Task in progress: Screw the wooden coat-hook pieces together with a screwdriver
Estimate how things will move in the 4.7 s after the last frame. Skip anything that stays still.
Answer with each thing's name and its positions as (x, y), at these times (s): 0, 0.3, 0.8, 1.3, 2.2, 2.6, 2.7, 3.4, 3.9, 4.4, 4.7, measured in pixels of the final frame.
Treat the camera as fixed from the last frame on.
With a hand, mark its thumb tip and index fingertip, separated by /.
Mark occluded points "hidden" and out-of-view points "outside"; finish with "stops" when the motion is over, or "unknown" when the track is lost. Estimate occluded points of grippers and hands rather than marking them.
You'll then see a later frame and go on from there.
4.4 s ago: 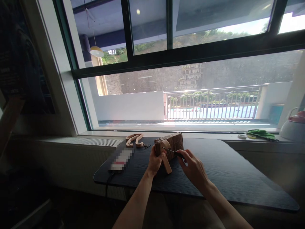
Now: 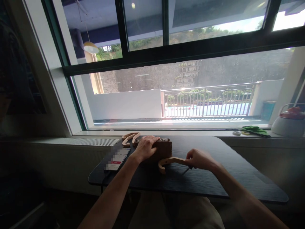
black-handled screwdriver: (190, 168) (176, 151) (188, 159) (188, 171) (174, 148) (191, 164) (186, 170) (181, 164) (180, 166) (178, 166) (177, 162)
brown cardboard block: (157, 150) (157, 152) (155, 148) (155, 149) (155, 156) (154, 154) stops
curved wooden coat hook: (174, 160) (169, 156) (175, 159) (174, 158) (169, 156) stops
left hand: (158, 147)/(162, 138) (162, 148)/(165, 137) (166, 147)/(170, 138) (165, 146)/(169, 137) (172, 148)/(173, 141) (171, 149)/(172, 143) (170, 148)/(171, 143) (168, 145)/(168, 140) (168, 147)/(169, 140) (168, 150)/(169, 135) (168, 150)/(169, 134)
right hand: (185, 160)/(188, 163) (175, 143)/(176, 144) (181, 153)/(182, 152) (185, 167)/(191, 170) (170, 143)/(170, 143) (192, 153)/(189, 158) (190, 160)/(187, 162) (186, 166)/(184, 162) (183, 170)/(180, 165) (181, 167)/(178, 164) (179, 164)/(176, 160)

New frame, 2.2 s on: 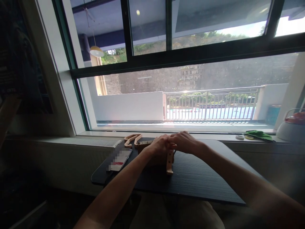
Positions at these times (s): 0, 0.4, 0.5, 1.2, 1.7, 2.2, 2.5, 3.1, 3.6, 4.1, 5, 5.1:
black-handled screwdriver: (175, 150) (192, 167) (187, 173) (182, 167) (181, 169) (180, 169) (178, 165) (180, 165) (180, 165) (180, 166) (177, 163) (177, 165)
left hand: (173, 150)/(175, 144) (172, 151)/(173, 145) (171, 151)/(173, 146) (169, 148)/(170, 142) (169, 149)/(170, 143) (169, 152)/(171, 137) stops
right hand: (172, 145)/(171, 146) (193, 156)/(190, 161) (191, 163)/(188, 166) (187, 169)/(185, 165) (184, 173)/(182, 168) (182, 170)/(179, 166) (181, 166)/(178, 163) (182, 167)/(179, 163) (182, 168)/(178, 164) (182, 168)/(178, 164) (180, 168)/(176, 164) (180, 167)/(176, 163)

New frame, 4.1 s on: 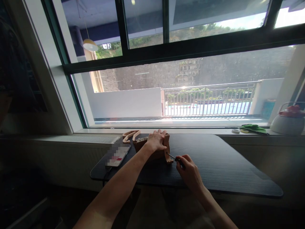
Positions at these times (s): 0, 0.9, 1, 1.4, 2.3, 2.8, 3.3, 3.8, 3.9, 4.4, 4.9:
black-handled screwdriver: (177, 160) (174, 157) (174, 159) (174, 158) (177, 156) (178, 156) (182, 158) (181, 153) (181, 152) (187, 139) (181, 154)
brown cardboard block: (153, 150) (153, 151) (152, 151) (153, 150) (152, 152) (152, 153) (153, 153) (153, 152) (153, 151) (160, 174) (160, 174)
curved wooden coat hook: (167, 151) (167, 151) (166, 151) (166, 151) (168, 151) (167, 151) (165, 155) (164, 155) (164, 154) (176, 160) (173, 159)
left hand: (168, 149)/(167, 132) (168, 149)/(167, 133) (168, 149)/(167, 133) (167, 149)/(167, 132) (159, 147)/(162, 138) (158, 147)/(162, 137) (159, 147)/(161, 136) (160, 147)/(161, 134) (162, 145)/(161, 134) (158, 154)/(156, 151) (179, 169)/(182, 157)
right hand: (179, 162)/(176, 158) (177, 161)/(173, 158) (177, 160)/(174, 157) (176, 161)/(173, 156) (179, 157)/(176, 157) (179, 157)/(175, 156) (184, 159)/(182, 159) (178, 154)/(177, 152) (177, 154)/(176, 152) (185, 141)/(185, 141) (178, 157)/(178, 155)

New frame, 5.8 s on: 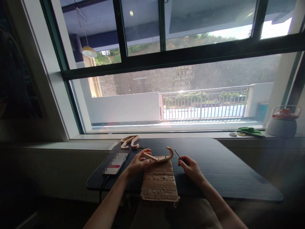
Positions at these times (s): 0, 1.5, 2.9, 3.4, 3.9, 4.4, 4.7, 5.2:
black-handled screwdriver: (181, 158) (172, 145) (165, 146) stops
brown cardboard block: (159, 180) (168, 185) stops
left hand: (151, 162)/(152, 152) (153, 164)/(153, 159) stops
right hand: (179, 160)/(178, 161) (173, 147)/(170, 146) (164, 141)/(161, 137) (163, 142)/(158, 136) (163, 141)/(159, 136) (161, 140)/(160, 138) (161, 140)/(161, 140) (158, 139)/(162, 139)

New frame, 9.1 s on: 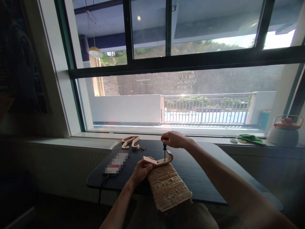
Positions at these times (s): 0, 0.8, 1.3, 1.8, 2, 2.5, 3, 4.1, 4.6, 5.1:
left hand: (154, 165)/(154, 161) (154, 165)/(154, 161) (154, 165)/(154, 161) (154, 165)/(154, 161) (154, 165)/(154, 161) (154, 165)/(154, 162) (154, 165)/(154, 161) (154, 165)/(154, 162) (158, 144)/(157, 138) (167, 143)/(168, 134)
right hand: (163, 141)/(162, 141) (163, 141)/(163, 142) (161, 142)/(164, 142) (163, 142)/(164, 143) (163, 142)/(165, 142) (163, 142)/(163, 143) (161, 143)/(164, 142) (162, 143)/(163, 143) (163, 136)/(165, 142) (170, 137)/(165, 137)

